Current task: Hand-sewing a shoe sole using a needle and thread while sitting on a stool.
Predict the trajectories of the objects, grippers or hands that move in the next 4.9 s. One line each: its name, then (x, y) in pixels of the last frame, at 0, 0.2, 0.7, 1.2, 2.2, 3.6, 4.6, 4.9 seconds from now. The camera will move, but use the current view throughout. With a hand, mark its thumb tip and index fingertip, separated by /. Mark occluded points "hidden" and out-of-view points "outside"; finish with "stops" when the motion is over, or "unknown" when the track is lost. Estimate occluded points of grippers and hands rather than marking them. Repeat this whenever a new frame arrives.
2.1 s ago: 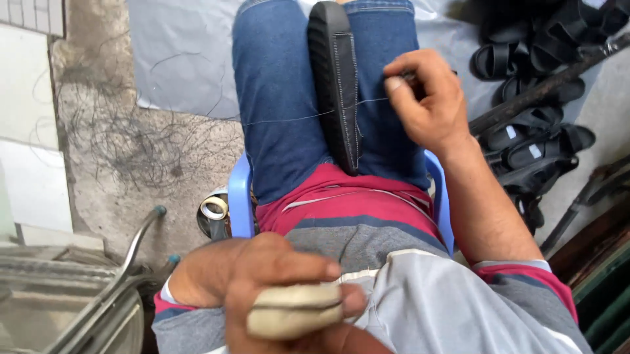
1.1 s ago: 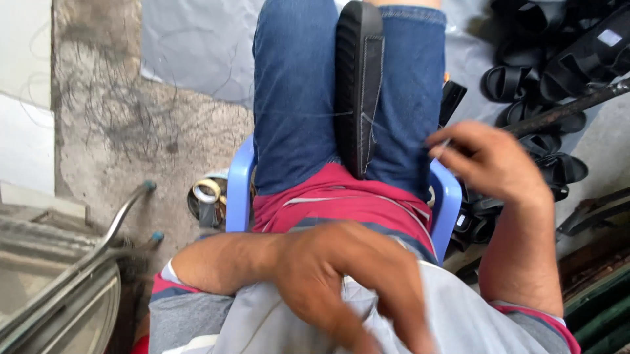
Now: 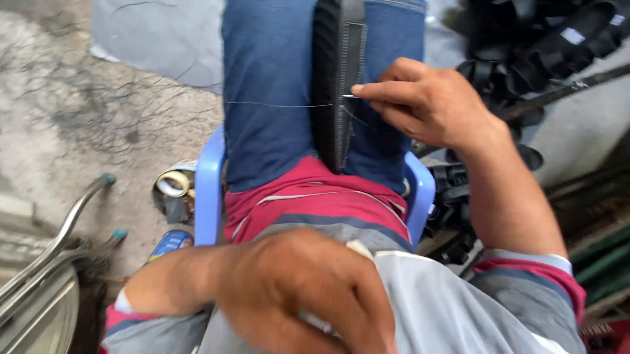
sewing awl with wooden handle: (372, 100) (377, 98) (372, 98) (373, 96) (300, 131) (254, 90) (394, 90) (373, 106)
left hand: outside/(368, 351) outside outside outside (303, 116)/(333, 100) (237, 61)/(276, 57) (331, 116)/(325, 75) (341, 128)/(329, 105)
right hand: (377, 103)/(355, 89) (378, 102)/(357, 88) (375, 99)/(356, 87) (373, 99)/(355, 88) (318, 156)/(320, 115) outside (393, 106)/(380, 70) (378, 110)/(353, 95)

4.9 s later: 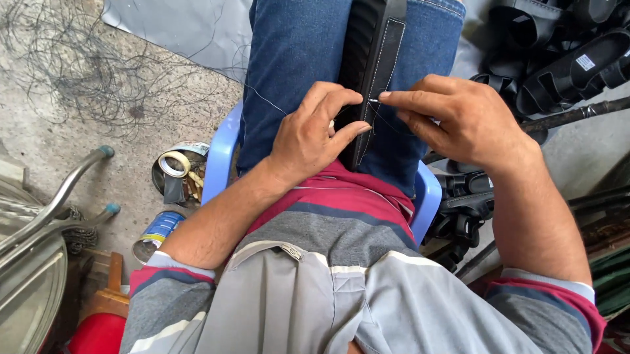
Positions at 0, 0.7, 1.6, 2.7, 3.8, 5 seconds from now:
sewing awl with wooden handle: (402, 108) (398, 105) (396, 106) (386, 105) (388, 103) (438, 123)
thin sewing thread: (372, 107) (372, 107) (372, 107) (372, 107) (357, 114) (393, 104)
left hand: (367, 126)/(358, 102) (362, 124)/(356, 101) (361, 125)/(357, 103) (356, 127)/(353, 106) (346, 116)/(357, 111) (383, 108)/(388, 101)
right hand: (406, 112)/(383, 95) (411, 104)/(381, 89) (412, 104)/(380, 89) (396, 95)/(372, 95) (386, 100)/(373, 85) (411, 138)/(421, 66)

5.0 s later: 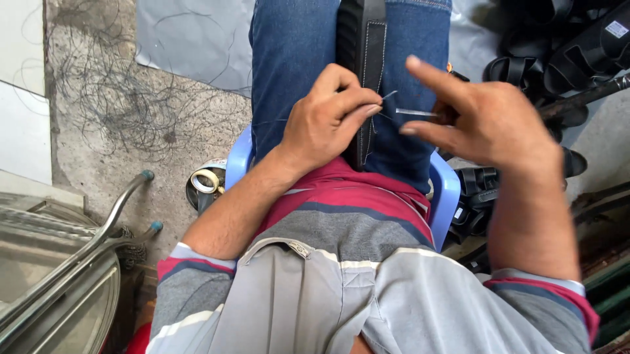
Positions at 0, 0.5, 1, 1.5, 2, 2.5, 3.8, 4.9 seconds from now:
sewing awl with wooden handle: (435, 115) (386, 117) (393, 106) (401, 93) (399, 96) (400, 98) (385, 101) (378, 98)
thin sewing thread: (384, 102) (363, 102) (375, 101) (367, 96) (370, 95) (350, 101) stops
left hand: (374, 107)/(379, 100) (360, 125)/(363, 118) (337, 121)/(340, 85) (317, 158)/(330, 169) (328, 113)/(349, 83) (263, 71)/(257, 43) (363, 128)/(357, 62) (357, 132)/(353, 62)
right hand: (411, 133)/(410, 61) (381, 121)/(388, 115) (610, 41)/(624, 35) (376, 84)/(382, 80) (377, 84)/(378, 82) (411, 100)/(379, 83) (392, 92)/(370, 90) (384, 89)/(364, 89)

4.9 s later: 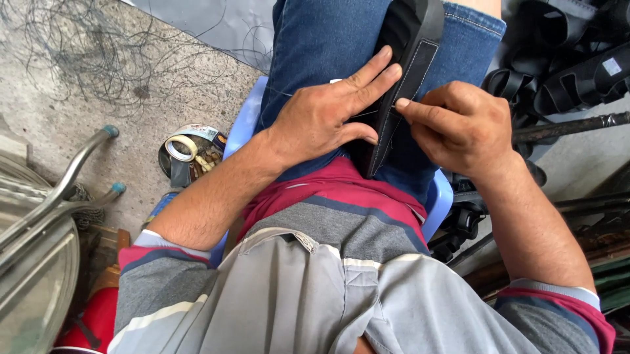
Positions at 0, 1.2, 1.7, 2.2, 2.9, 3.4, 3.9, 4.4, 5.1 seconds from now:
black sandal with white stitching: (398, 87) (414, 89) (411, 99) (415, 92) (416, 93) (410, 91) (407, 95) (411, 93) (411, 99)
sewing awl with wooden handle: (411, 114) (423, 118) (450, 131) (477, 143) (455, 133) (452, 141) (438, 127) (448, 120) (445, 125)
thin sewing thread: (372, 112) (395, 101) (418, 130) (435, 121) (418, 115) (410, 125) (406, 123) (412, 111) (403, 109)
left hand: (376, 141)/(395, 71) (383, 106)/(392, 86) (388, 119)/(424, 92) (425, 124)/(429, 113) (409, 112)/(413, 105) (393, 136)/(397, 132) (365, 119)/(374, 94) (390, 146)/(402, 91) (303, 46)/(293, 6)
right hand: (418, 105)/(400, 103) (428, 117)/(420, 102) (496, 138)/(473, 95) (450, 152)/(470, 88) (427, 123)/(423, 104) (419, 143)/(416, 137) (425, 117)/(431, 115) (423, 103)/(427, 100) (453, 128)/(434, 108)

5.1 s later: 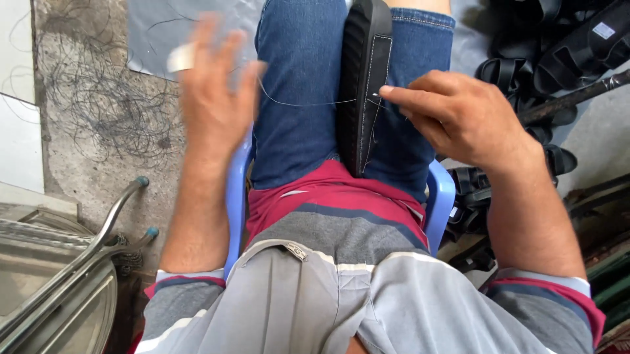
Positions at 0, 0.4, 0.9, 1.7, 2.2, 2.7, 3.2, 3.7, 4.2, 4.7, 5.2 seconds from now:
sewing awl with wooden handle: (402, 103) (394, 97) (394, 97) (392, 102) (385, 95) (384, 97) (449, 94) (423, 98) (414, 94) (405, 90) (402, 89)
thin sewing thread: (358, 100) (358, 100) (358, 100) (358, 100) (340, 105) (355, 95) (383, 103) (379, 96) (374, 106) (373, 96) (373, 88)
left hand: (260, 62)/(243, 32) (360, 114)/(356, 55) (360, 119)/(360, 54) (361, 127)/(361, 63) (313, 118)/(316, 116) (347, 103)/(354, 80) (374, 117)/(378, 56) (370, 92)/(374, 88) (357, 129)/(358, 125) (342, 135)/(352, 145) (344, 106)/(354, 77)
right hand: (411, 105)/(385, 90) (405, 94)/(376, 82) (402, 98)/(379, 84) (381, 91)/(375, 91) (385, 94)/(376, 85) (383, 99)/(373, 82) (464, 104)/(430, 68) (391, 97)/(397, 100) (533, 24)/(529, 32) (384, 79)/(388, 74) (381, 75)/(385, 73)

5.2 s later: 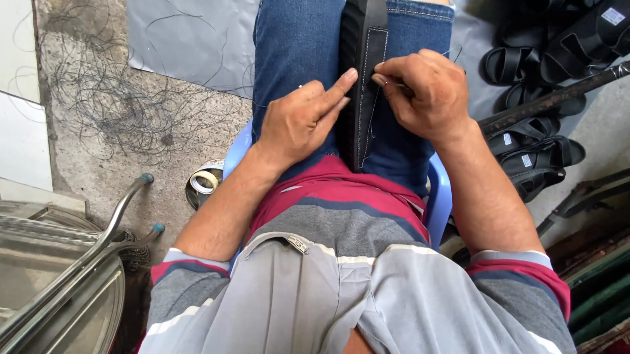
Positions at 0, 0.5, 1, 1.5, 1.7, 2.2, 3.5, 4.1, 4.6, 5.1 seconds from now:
sewing awl with wooden handle: (400, 85) (407, 80) (394, 84) (393, 87) (386, 89) (389, 88) (376, 91) (383, 84) (386, 88) (413, 88)
thin sewing thread: (372, 85) (356, 90) (356, 90) (356, 90) (356, 90) (356, 90) (356, 90) (360, 92) (361, 91) (381, 90)
left hand: (342, 103)/(351, 73) (243, 59)/(236, 61) (359, 106)/(354, 45) (361, 109)/(356, 47) (362, 107)/(358, 49) (366, 111)/(359, 49) (355, 116)/(346, 54) (336, 101)/(340, 85) (342, 91)/(355, 85) (330, 91)/(373, 54)
right hand: (378, 71)/(383, 69) (413, 93)/(394, 66) (406, 82)/(376, 70) (403, 84)/(378, 73) (398, 94)/(373, 74) (381, 77)/(373, 75) (389, 81)/(362, 79) (387, 84)/(380, 77) (385, 88)/(377, 74) (431, 108)/(397, 70)

